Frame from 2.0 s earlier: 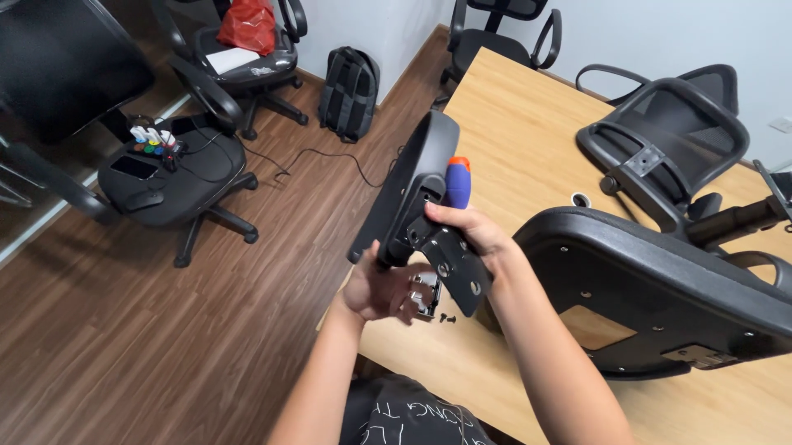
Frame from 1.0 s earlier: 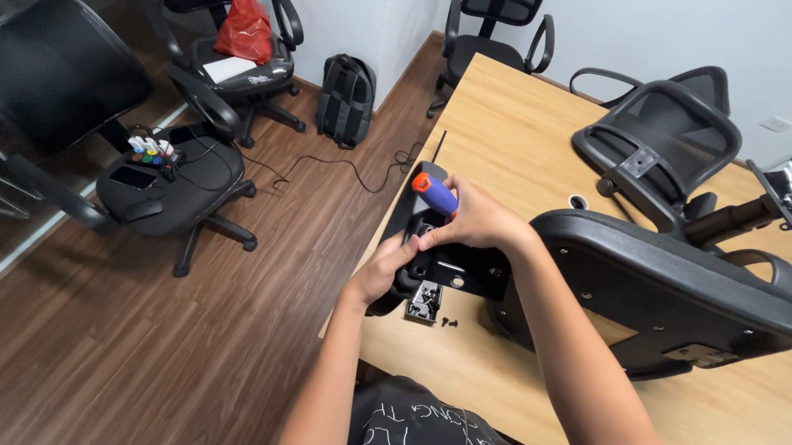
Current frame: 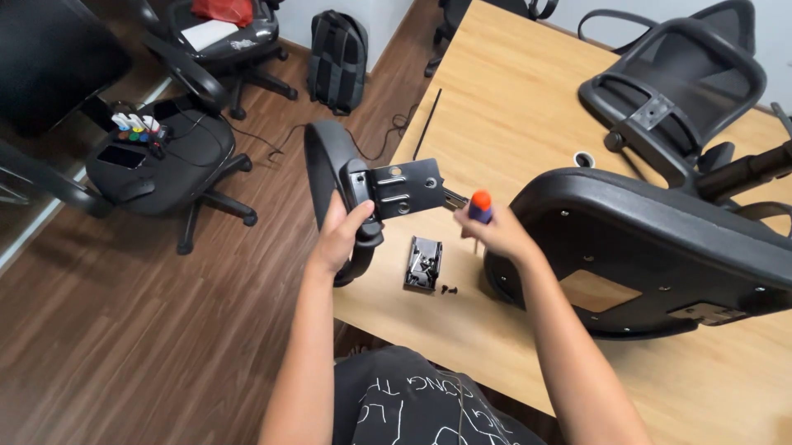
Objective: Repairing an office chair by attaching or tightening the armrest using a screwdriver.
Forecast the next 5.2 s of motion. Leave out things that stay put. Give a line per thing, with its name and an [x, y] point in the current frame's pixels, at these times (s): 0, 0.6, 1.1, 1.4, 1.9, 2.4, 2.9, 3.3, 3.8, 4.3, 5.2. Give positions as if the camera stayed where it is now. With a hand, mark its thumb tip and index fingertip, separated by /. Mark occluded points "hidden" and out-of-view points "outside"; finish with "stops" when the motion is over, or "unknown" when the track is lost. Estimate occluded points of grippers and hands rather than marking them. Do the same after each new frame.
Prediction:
black loop armrest: [340, 185] [338, 188] [345, 190] [352, 188] [350, 191] [352, 189] [357, 187] [377, 188] stops
black metal mounting bracket: [407, 188] [405, 191] [414, 193] [418, 192] [419, 191] [420, 194] [424, 194] [432, 205] [444, 226] stops
blue and orange screwdriver: [480, 211] [456, 280] [455, 283] [449, 283] [455, 270] [448, 288] [489, 216] [463, 183] [427, 187] [417, 190] [417, 194]
small black screw: [453, 290] hidden hidden hidden hidden hidden [455, 220] [419, 187] hidden hidden hidden
left hand: [369, 204]/[365, 181] [369, 207]/[362, 184] [376, 208]/[369, 184] [381, 208]/[374, 181] [382, 209]/[375, 185] [382, 211]/[377, 188] [386, 208]/[380, 189] [405, 215]/[397, 190] [416, 222]/[408, 204] stops
right hand: [456, 215]/[463, 221] [451, 296]/[458, 285] [449, 302]/[454, 286] [450, 289]/[448, 280] [448, 283]/[456, 277] [448, 302]/[449, 291] [466, 230]/[462, 221] [429, 192]/[429, 177] [413, 213]/[420, 190] [407, 214]/[406, 189] [426, 205]/[414, 187]

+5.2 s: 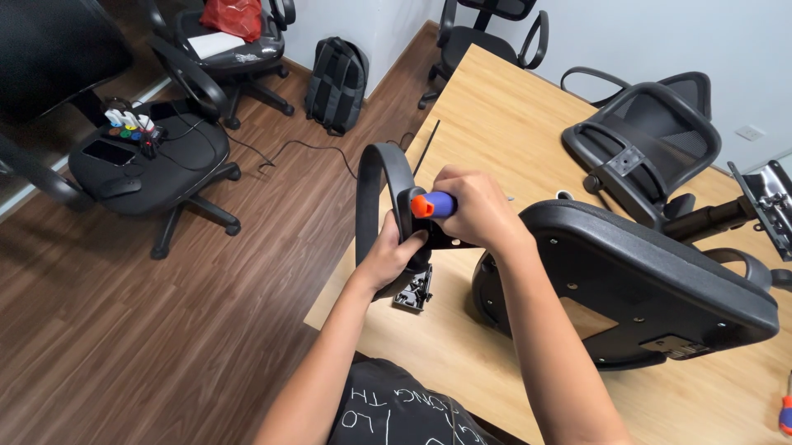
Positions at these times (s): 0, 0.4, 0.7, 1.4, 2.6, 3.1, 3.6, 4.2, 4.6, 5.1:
black metal mounting bracket: [450, 240] [433, 236] hidden hidden [453, 218] [458, 220] [454, 220] [457, 216] [453, 219] [446, 228]
blue and orange screwdriver: [437, 205] [429, 210] [425, 214] [424, 217] [476, 167] [489, 167] [477, 171] [481, 178] [489, 188] [492, 209]
left hand: [424, 235]/[416, 216] [419, 229]/[412, 211] [422, 234]/[411, 204] [427, 230]/[412, 200] [422, 234]/[415, 209] [431, 236]/[424, 209] [432, 233]/[421, 208] [427, 232]/[413, 211] [428, 235]/[410, 212] [427, 244]/[408, 208]
right hand: [444, 216]/[435, 198] [428, 225]/[411, 194] [428, 222]/[412, 196] [429, 227]/[409, 203] [455, 186]/[451, 151] [516, 157]/[510, 121] [493, 167]/[495, 135] [480, 175]/[504, 145] [501, 182]/[509, 148] [507, 221]/[536, 209]

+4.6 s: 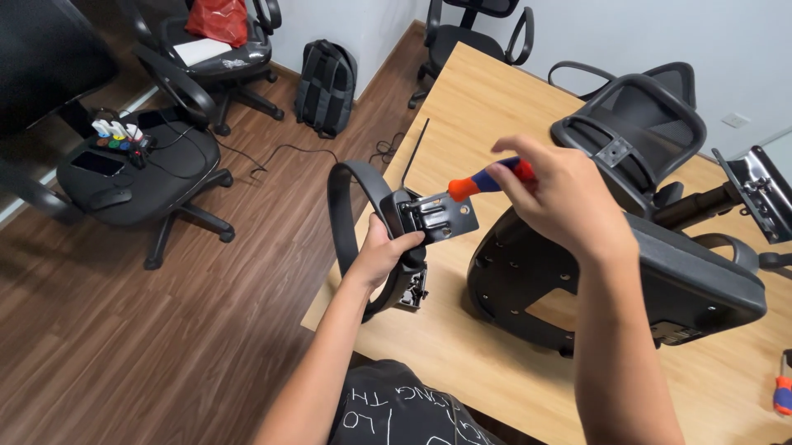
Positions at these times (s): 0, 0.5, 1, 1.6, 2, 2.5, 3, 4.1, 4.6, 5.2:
black loop armrest: [382, 210] [376, 203] [389, 214] [396, 219] [398, 220] [398, 220] [398, 215] [393, 212] stops
black metal mounting bracket: [444, 216] [438, 225] [446, 240] [459, 246] [461, 244] [462, 243] [462, 242] [459, 237] stops
blue and orange screwdriver: [476, 184] [481, 206] [499, 240] [512, 251] [510, 259] [516, 255] [519, 248] [512, 239] stops
small black screw: [406, 210] [406, 213] [421, 234] [435, 244] [438, 244] [438, 243] stops
left hand: [420, 233]/[401, 211] [419, 243]/[399, 207] [428, 258]/[404, 227] [445, 268]/[417, 243] [449, 267]/[419, 243] [448, 265]/[419, 242] [449, 264]/[420, 240] [446, 261]/[417, 235] stops
right hand: [488, 178]/[495, 144] [496, 217]/[524, 204] [513, 258]/[522, 237] [526, 261]/[533, 251] [527, 270]/[530, 263] [530, 288]/[522, 245] [533, 266]/[532, 242] [530, 258]/[528, 230] [529, 256]/[531, 236] [528, 258]/[534, 230]

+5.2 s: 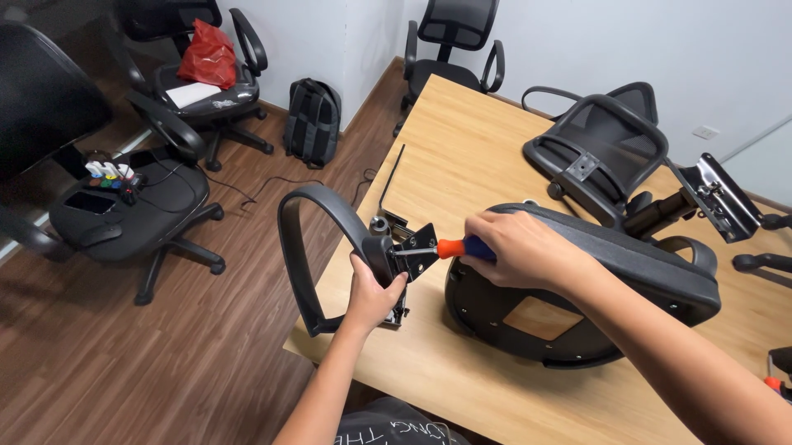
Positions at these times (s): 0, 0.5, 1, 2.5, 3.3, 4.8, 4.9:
black loop armrest: [351, 230] [351, 229] [351, 231] [351, 227] [361, 230] [304, 227] [306, 227]
black metal mounting bracket: [416, 251] [415, 248] [414, 249] [416, 249] [417, 259] [361, 243] [363, 242]
blue and orange screwdriver: [453, 248] [451, 249] [449, 250] [451, 247] [450, 250] [414, 304] [415, 304]
small black screw: [394, 253] [391, 251] [390, 252] [392, 251] [395, 253] [315, 241] [316, 241]
left hand: [404, 274]/[375, 252] [403, 272]/[373, 251] [403, 273]/[374, 252] [403, 272]/[373, 250] [402, 278]/[373, 251] [281, 236]/[316, 232] [281, 237]/[316, 229]
right hand: [469, 264]/[474, 238] [462, 259]/[473, 246] [464, 274]/[461, 236] [459, 266]/[458, 235] [452, 258]/[463, 252] [404, 312]/[412, 305] [404, 310]/[412, 305]

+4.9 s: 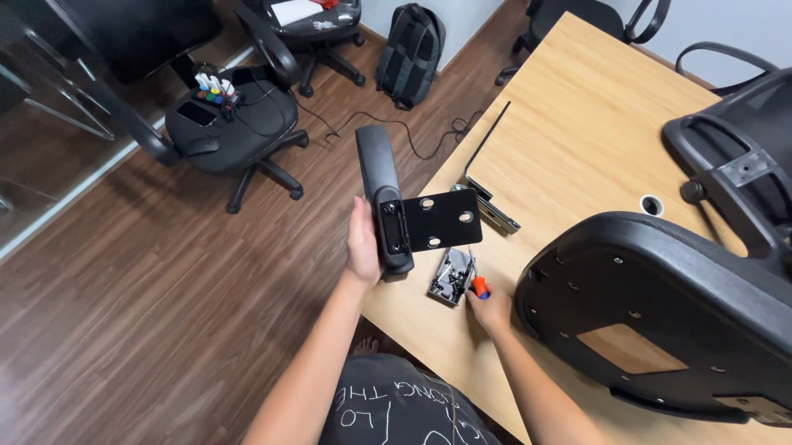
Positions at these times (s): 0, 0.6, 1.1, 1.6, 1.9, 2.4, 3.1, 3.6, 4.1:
black loop armrest: [382, 192] [390, 197] [404, 196] [406, 199] [400, 201] [401, 197] [413, 192] stops
black metal mounting bracket: [442, 220] [455, 209] [491, 216] [490, 217] [486, 213] [486, 214] [502, 208] stops
blue and orange screwdriver: [480, 287] [508, 261] [472, 251] [464, 262] [466, 259] [469, 257] [462, 244] [470, 247] [476, 240]
small black screw: [391, 209] [408, 201] hidden hidden hidden hidden hidden hidden hidden
small black screw: [468, 292] [491, 265] [442, 265] hidden hidden hidden hidden hidden hidden
left hand: [355, 198]/[393, 195] [397, 202]/[405, 191] [424, 214]/[432, 203] [425, 219]/[432, 216] [422, 221]/[430, 215] [424, 215]/[430, 214] [444, 223]/[447, 219] stops
right hand: [467, 291]/[477, 287] [489, 270]/[490, 265] [447, 265]/[463, 248] [454, 271]/[469, 264] [458, 275]/[466, 260] [450, 273]/[462, 256] [460, 273]/[476, 254] [460, 279]/[469, 259] [453, 262]/[461, 252]

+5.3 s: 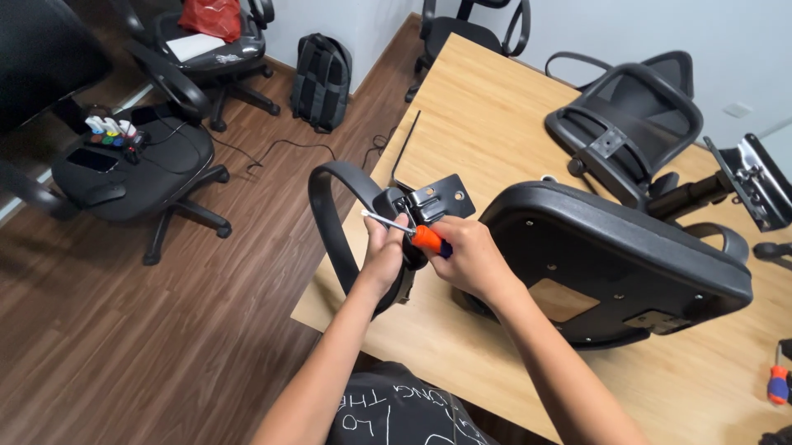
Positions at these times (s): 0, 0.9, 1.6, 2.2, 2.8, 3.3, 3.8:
black loop armrest: [366, 200] [373, 210] [383, 208] [382, 202] [379, 198] stops
blue and orange screwdriver: [426, 239] [465, 220] [497, 231] [492, 228] [492, 229] [493, 226] [492, 221]
left hand: [403, 217]/[391, 206] [416, 235]/[409, 216] [424, 239]/[407, 208] [426, 241]/[400, 210] [433, 251]/[398, 208] stops
right hand: [430, 249]/[429, 237] [463, 230]/[454, 217] [502, 248]/[479, 218] [508, 232]/[506, 219] [502, 253]/[495, 216] [519, 240]/[507, 209] [501, 240]/[508, 205]

